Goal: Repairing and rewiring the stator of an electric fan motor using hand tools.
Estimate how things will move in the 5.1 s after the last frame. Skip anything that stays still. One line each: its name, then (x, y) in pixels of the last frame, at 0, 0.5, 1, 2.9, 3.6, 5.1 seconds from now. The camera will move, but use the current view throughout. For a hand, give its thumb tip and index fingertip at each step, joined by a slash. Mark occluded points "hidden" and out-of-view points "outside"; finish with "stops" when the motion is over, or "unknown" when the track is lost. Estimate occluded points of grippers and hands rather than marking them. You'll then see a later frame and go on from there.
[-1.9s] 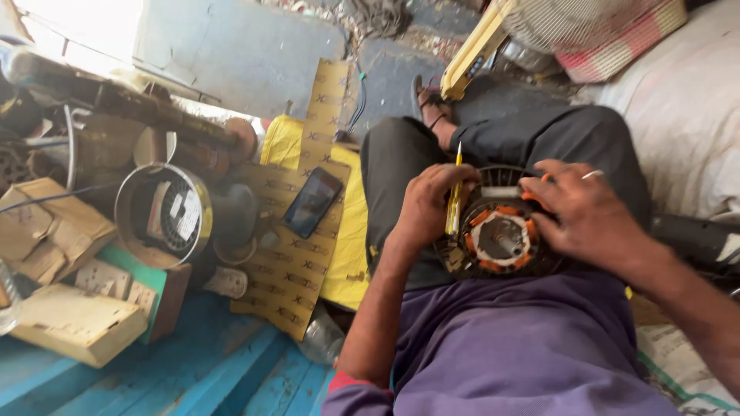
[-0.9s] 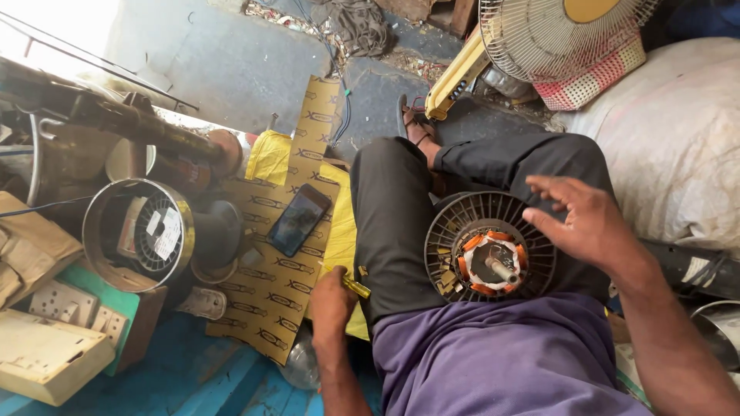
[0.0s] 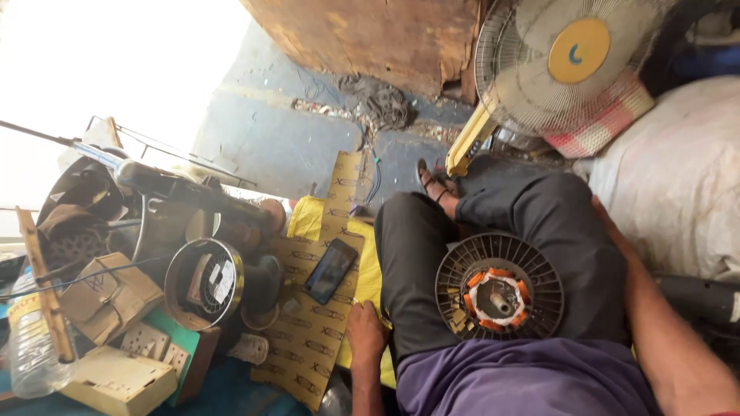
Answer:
yellow-handled screwdriver: (379, 318) (382, 316) (382, 315) (389, 308) (428, 324) (467, 312)
fan motor stator with copper coils: (497, 299) (497, 299) (497, 299) (497, 299) (497, 299) (506, 287)
left hand: (377, 317)/(372, 311) (379, 315)/(375, 310) (380, 314)/(376, 309) (394, 301)/(393, 294) (468, 306)/(464, 292) (476, 311)/(485, 293)
right hand: (594, 197)/(565, 201) (599, 192)/(572, 196) (623, 200)/(602, 203) (606, 260)/(591, 219) (525, 280)/(531, 263) (535, 280)/(535, 260)

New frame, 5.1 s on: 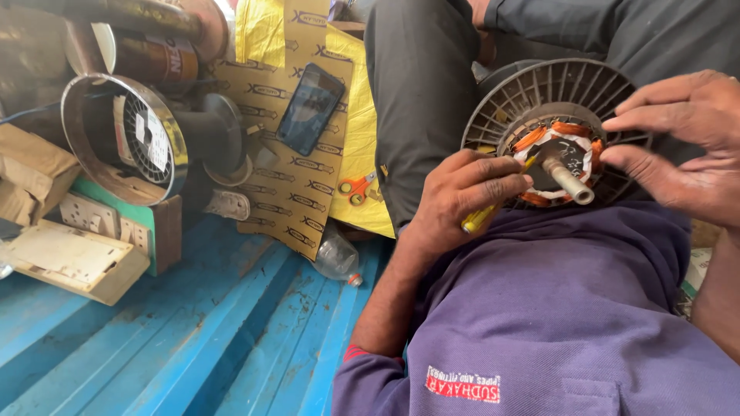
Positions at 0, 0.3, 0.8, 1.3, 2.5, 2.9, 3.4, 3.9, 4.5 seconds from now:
yellow-handled screwdriver: (495, 201) (485, 186) (490, 200) (494, 192) (589, 231) (603, 213) (430, 179) (548, 225) (563, 213)
fan motor stator with copper coils: (556, 164) (550, 168) (549, 169) (551, 171) (567, 170) (581, 157) (572, 143) stops
left hand: (507, 198)/(528, 179) (509, 185)/(518, 170) (508, 197)/(521, 186) (525, 196)/(526, 180) (601, 225)/(595, 184) (593, 205)/(627, 174) (474, 162)/(477, 162) (560, 217)/(573, 200) (567, 220)/(587, 207)
right hand: (604, 155)/(616, 126) (561, 169)/(558, 138) (553, 170)/(545, 155) (550, 163)/(545, 144) (648, 122)/(655, 106) (619, 210)/(617, 149) (613, 169)/(611, 152) (632, 170)/(636, 143) (585, 173)/(592, 149)

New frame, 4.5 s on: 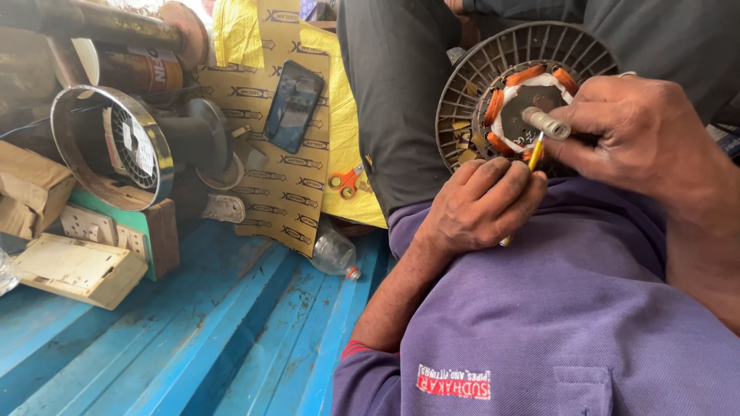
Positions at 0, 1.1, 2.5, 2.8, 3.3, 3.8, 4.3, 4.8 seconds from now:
yellow-handled screwdriver: (524, 185) (566, 188) (499, 213) (500, 212) (533, 203) (535, 204) (584, 176) (521, 190)
fan motor stator with copper coils: (533, 112) (534, 117) (529, 123) (526, 125) (528, 119) (522, 127) (516, 124) (522, 133)
left hand: (530, 192)/(545, 176) (586, 170)/(562, 121) (526, 186)/(512, 172) (528, 188)/(514, 173) (552, 183)/(548, 156) (554, 183)/(551, 158) (563, 158)/(572, 135) (561, 171)/(547, 137)
right hand: (548, 143)/(553, 119) (622, 116)/(623, 83) (573, 114)/(556, 102) (569, 107)/(558, 100) (585, 120)/(554, 110) (575, 135)/(541, 122) (572, 145)/(553, 119) (577, 143)/(571, 124)

